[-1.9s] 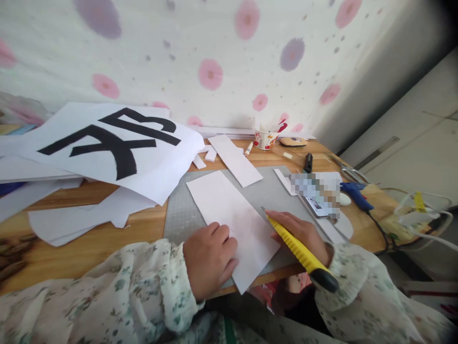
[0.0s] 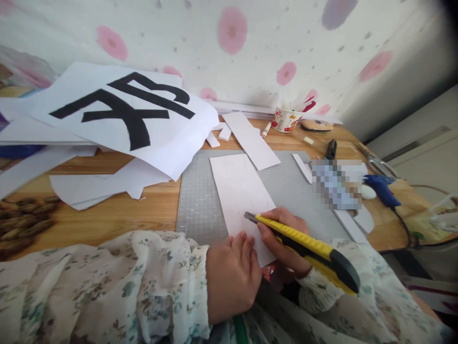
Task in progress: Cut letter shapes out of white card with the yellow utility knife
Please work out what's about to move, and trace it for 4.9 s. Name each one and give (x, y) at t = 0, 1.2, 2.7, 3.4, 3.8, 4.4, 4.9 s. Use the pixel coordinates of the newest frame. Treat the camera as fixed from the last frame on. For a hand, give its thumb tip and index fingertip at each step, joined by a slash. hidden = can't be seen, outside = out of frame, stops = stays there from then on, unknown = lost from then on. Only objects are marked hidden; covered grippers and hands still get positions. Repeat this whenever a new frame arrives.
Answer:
yellow utility knife: (303, 247) (382, 311) (316, 251) (390, 303) (347, 276) (295, 220) (289, 213)
left hand: (255, 264)/(254, 254) (252, 264)/(253, 254) (254, 264)/(255, 252) (255, 262)/(254, 253) (256, 268)/(263, 248) (259, 253)/(250, 250) (258, 258)/(247, 265)
right hand: (260, 224)/(259, 223) (297, 273)/(295, 272) (267, 227)/(266, 227) (299, 265)/(295, 265) (290, 227)/(283, 214) (296, 208)/(280, 199) (258, 251)/(249, 234)

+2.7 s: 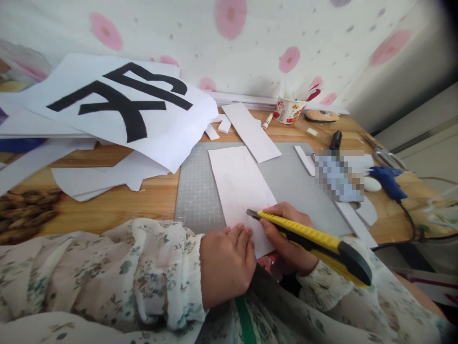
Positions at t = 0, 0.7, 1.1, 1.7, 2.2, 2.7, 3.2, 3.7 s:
yellow utility knife: (311, 241) (385, 291) (343, 265) (294, 211) (287, 204) stops
white card with pencil outline: (245, 197) (247, 198) (246, 195) (246, 201) (238, 193) (238, 195) (253, 206) (257, 176)
left hand: (251, 254)/(252, 243) (251, 251)/(252, 244) (253, 258)/(260, 239) (257, 244)/(248, 241) (256, 248)/(245, 255) (252, 265)/(241, 269) (229, 238)/(228, 237) unknown
right hand: (264, 218)/(263, 218) (296, 255)/(292, 255) (288, 218)/(281, 205) (296, 200)/(279, 191) (256, 242)/(247, 226) (236, 253)/(233, 233) (274, 250)/(263, 255) (266, 254)/(260, 248)

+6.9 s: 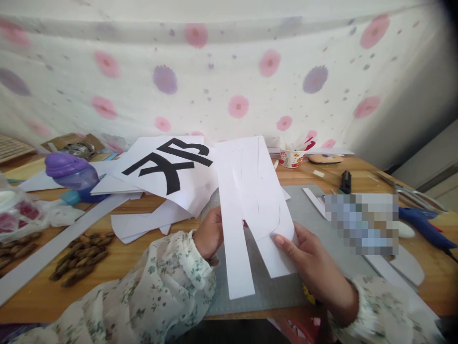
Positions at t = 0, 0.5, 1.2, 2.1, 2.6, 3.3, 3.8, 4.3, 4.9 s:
white card with pencil outline: (252, 210) (250, 212) (266, 231) (248, 284) (244, 307) (239, 286) (241, 289) stops
small wedge-shaped white card piece: hidden hidden (215, 225) (229, 238) (239, 247) (234, 221) stops
left hand: (247, 221)/(245, 220) (249, 220)/(247, 228) (208, 183)/(208, 184) (233, 237)/(219, 237) (233, 256)/(222, 254) (229, 243)/(218, 241) (230, 248)/(220, 246) stops
right hand: (273, 232)/(267, 225) (273, 235)/(265, 226) (306, 225)/(303, 231) (303, 231)/(295, 226) (300, 237)/(293, 222) (381, 223)/(372, 224) (384, 225)/(373, 227) (390, 232)/(376, 233) (391, 234)/(376, 234)

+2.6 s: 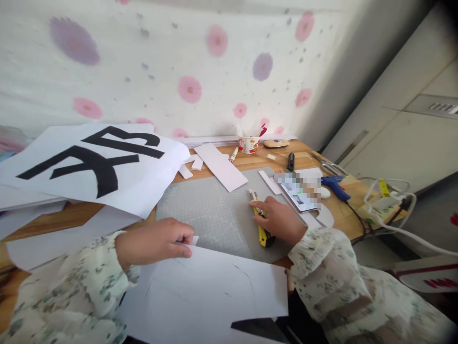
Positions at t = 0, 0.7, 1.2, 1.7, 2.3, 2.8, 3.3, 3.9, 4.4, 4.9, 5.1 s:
yellow utility knife: (262, 226) (262, 226) (262, 226) (262, 226) (262, 226) (253, 218) (279, 203) (288, 214) (299, 232) (283, 242) (279, 242)
white card with pencil outline: (204, 294) (200, 276) (202, 278) (201, 279) (201, 280) (199, 283) (207, 261) (216, 252) (217, 249) stops
small wedge-shaped white card piece: (194, 240) (189, 214) (189, 214) (188, 214) (189, 214) (188, 215) (192, 216) (195, 214) (194, 214) (184, 213) (184, 213)
left hand: (191, 250)/(179, 252) (187, 237)/(174, 239) (188, 242)/(177, 244) (188, 243)/(177, 244) (190, 241)/(178, 242) (191, 242)/(177, 240) (194, 227)/(182, 230) (197, 224)/(188, 229) (195, 222)/(187, 227) (221, 279)/(230, 246) (222, 293)/(233, 249)
right hand: (255, 215)/(250, 203) (311, 191)/(306, 193) (312, 193)/(306, 195) (315, 197)/(308, 200) (315, 198)/(308, 200) (244, 221)/(245, 201) (273, 195)/(267, 178) (272, 210)/(267, 192) (273, 224)/(277, 221) (258, 233)/(258, 229) (255, 232)/(256, 229)

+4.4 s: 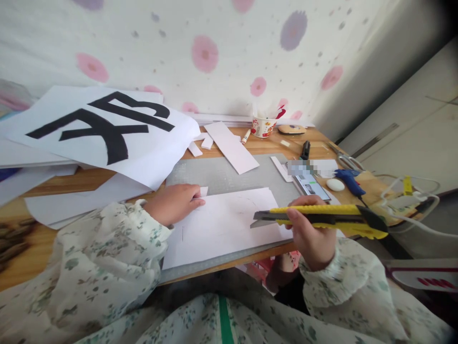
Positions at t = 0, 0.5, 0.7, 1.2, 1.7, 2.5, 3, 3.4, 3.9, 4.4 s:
yellow utility knife: (322, 218) (301, 228) (298, 228) (297, 220) (297, 219) (298, 235) (300, 256) (302, 268) (305, 272) (299, 235)
small wedge-shaped white card piece: (203, 191) (193, 189) stops
left hand: (203, 199)/(194, 204) (227, 254)/(237, 225) (227, 265)/(239, 228) (222, 268)/(240, 228) (220, 267)/(240, 227) (221, 259)/(241, 228) (228, 256)/(243, 224) stops
right hand: (287, 208)/(290, 206) (267, 216)/(268, 212) (265, 215)/(265, 212) (261, 214)/(261, 211) (256, 214)/(256, 210) (260, 218)/(259, 217) (262, 225)/(261, 224) (263, 231)/(261, 230) (265, 235)/(263, 233) (259, 218)/(258, 214)

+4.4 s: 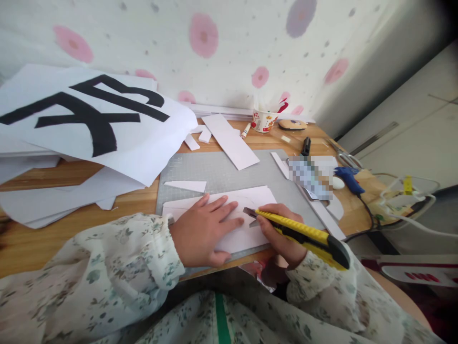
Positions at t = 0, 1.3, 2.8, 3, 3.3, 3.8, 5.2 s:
yellow utility knife: (299, 234) (295, 265) (296, 287) (299, 280) (305, 270) (297, 251) (298, 224)
right hand: (260, 217)/(258, 213) (260, 231)/(258, 231) (262, 242)/(260, 241) unknown

